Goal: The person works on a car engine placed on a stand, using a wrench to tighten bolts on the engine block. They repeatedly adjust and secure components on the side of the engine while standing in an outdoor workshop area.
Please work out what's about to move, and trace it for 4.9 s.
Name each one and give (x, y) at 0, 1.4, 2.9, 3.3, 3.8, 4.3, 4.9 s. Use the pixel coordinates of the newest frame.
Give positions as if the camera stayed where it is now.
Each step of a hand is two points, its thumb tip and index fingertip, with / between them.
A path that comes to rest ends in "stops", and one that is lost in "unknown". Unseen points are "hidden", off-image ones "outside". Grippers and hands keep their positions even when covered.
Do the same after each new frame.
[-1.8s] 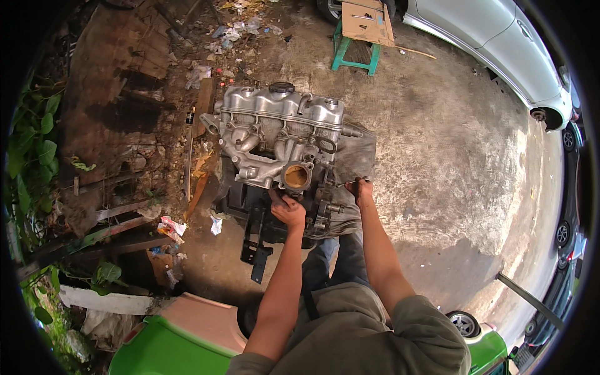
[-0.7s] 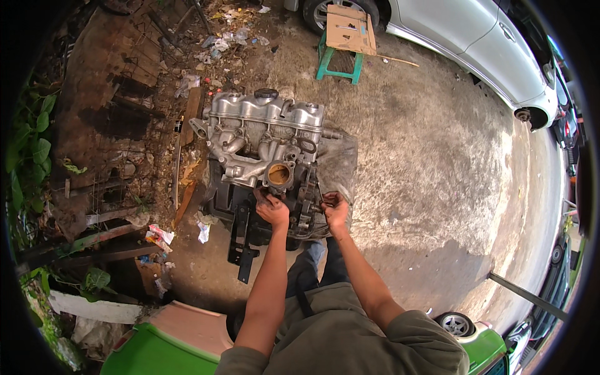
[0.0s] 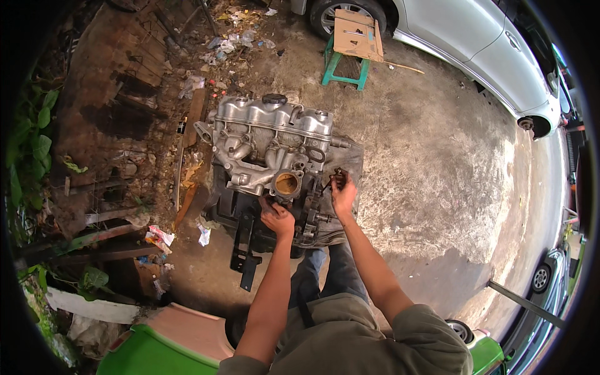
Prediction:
small dark metal wrench: (330, 183) (333, 189) (326, 202) (327, 196) (330, 187) (341, 194) (330, 203)
right hand: (332, 179)/(336, 176) (342, 200)/(341, 196) (323, 211)/(326, 205) (325, 212)/(328, 201) (328, 185)/(329, 187) (345, 189)/(343, 190) (331, 201)/(332, 198)

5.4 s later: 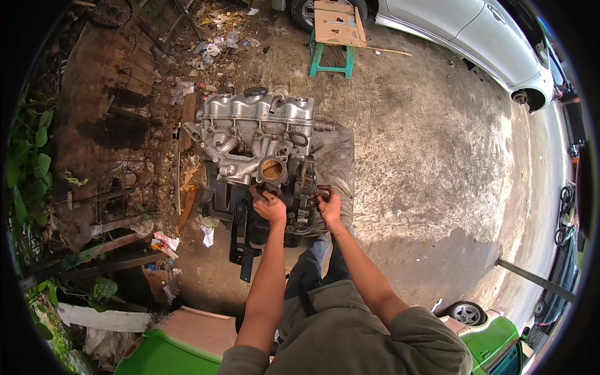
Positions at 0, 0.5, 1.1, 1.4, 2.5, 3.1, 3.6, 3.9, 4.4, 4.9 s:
small dark metal wrench: (320, 190) (319, 189) (322, 184) (331, 186) (319, 185) (318, 190) (318, 194) (316, 194) (321, 179) (321, 181)
right hand: (316, 195)/(318, 187) (317, 198)/(318, 186) (322, 178)/(322, 178) (336, 180)/(335, 180) (321, 195)/(321, 191) (318, 200)/(317, 196) (320, 202)/(318, 195) (318, 204)/(316, 192) (321, 184)/(323, 174) (323, 175)/(322, 173)

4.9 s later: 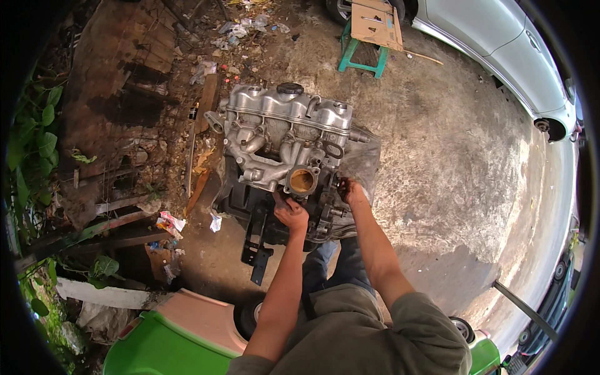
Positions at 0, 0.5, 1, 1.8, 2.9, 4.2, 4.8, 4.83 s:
small dark metal wrench: (341, 184) (341, 185) (344, 178) (344, 190) (341, 194) (339, 196) (347, 198) (345, 199)
left hand: (286, 194)/(275, 189) (287, 192)/(278, 186) (292, 198)/(291, 193) (322, 217)/(328, 204) unknown
right hand: (343, 178)/(343, 176) (344, 180)/(345, 182) (349, 171)/(349, 170) (349, 198)/(348, 191) (342, 204)/(342, 199) (342, 186)/(343, 189) (349, 199)/(351, 194) (347, 199)/(349, 193)

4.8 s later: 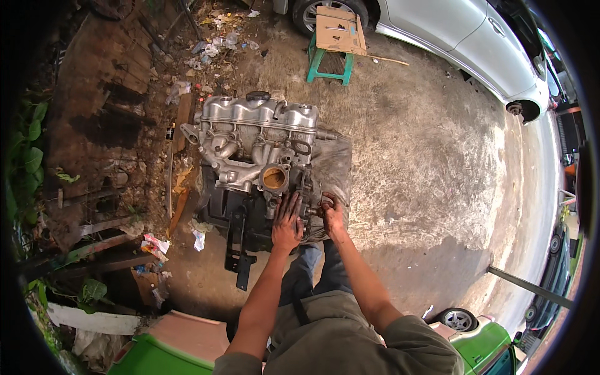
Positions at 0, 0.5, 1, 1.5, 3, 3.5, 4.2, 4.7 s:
small dark metal wrench: (322, 197) (315, 197) (314, 198) (318, 175) (319, 173) (317, 183) (318, 185) (315, 178)
right hand: (323, 196)/(324, 192) (314, 199)/(316, 192) (315, 206)/(316, 193) (320, 172)/(320, 170) (338, 152)/(330, 166) (344, 175)/(330, 184) (342, 181)/(327, 189) (330, 167)/(321, 176)

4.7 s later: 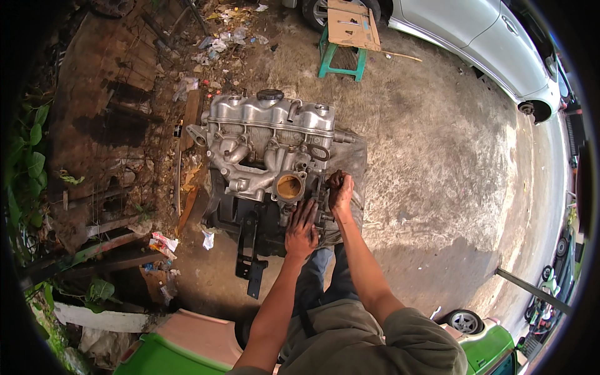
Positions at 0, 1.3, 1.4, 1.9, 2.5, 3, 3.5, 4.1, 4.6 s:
right hand: (345, 173)/(336, 182) (351, 142)/(339, 150) (352, 148)/(338, 157) (360, 163)/(349, 171) (347, 172)/(340, 176) (346, 173)/(342, 184) (340, 184)/(335, 190) (353, 177)/(339, 174) (355, 165)/(336, 171)

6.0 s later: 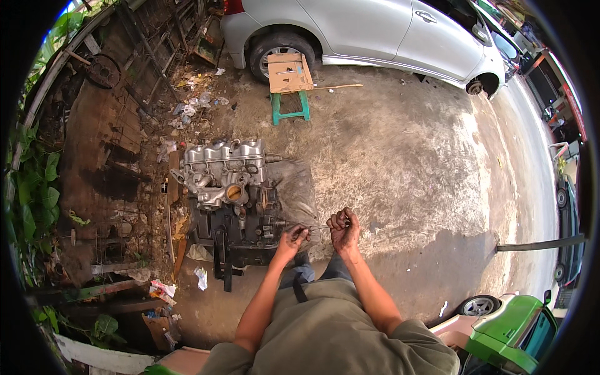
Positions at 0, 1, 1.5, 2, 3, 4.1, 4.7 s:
small dark metal wrench: (323, 227) (366, 155) (340, 82) (309, 72) (295, 87) (312, 50) (330, 89)
small dark bolt: hidden (287, 81) (287, 81) (287, 81) (290, 85) (306, 52) (326, 93)
left hand: (308, 230)/(308, 233) (357, 154)/(354, 156) (325, 82)/(325, 84) (299, 80)/(298, 81) (285, 90)/(287, 92) (304, 60)/(302, 61) (323, 99)/(321, 99)
right hand: (349, 208)/(344, 218) (367, 155)/(365, 163) (343, 82)/(344, 91) (313, 71)/(312, 77) (292, 87)/(295, 89) (308, 52)/(310, 57) (327, 96)/(327, 99)

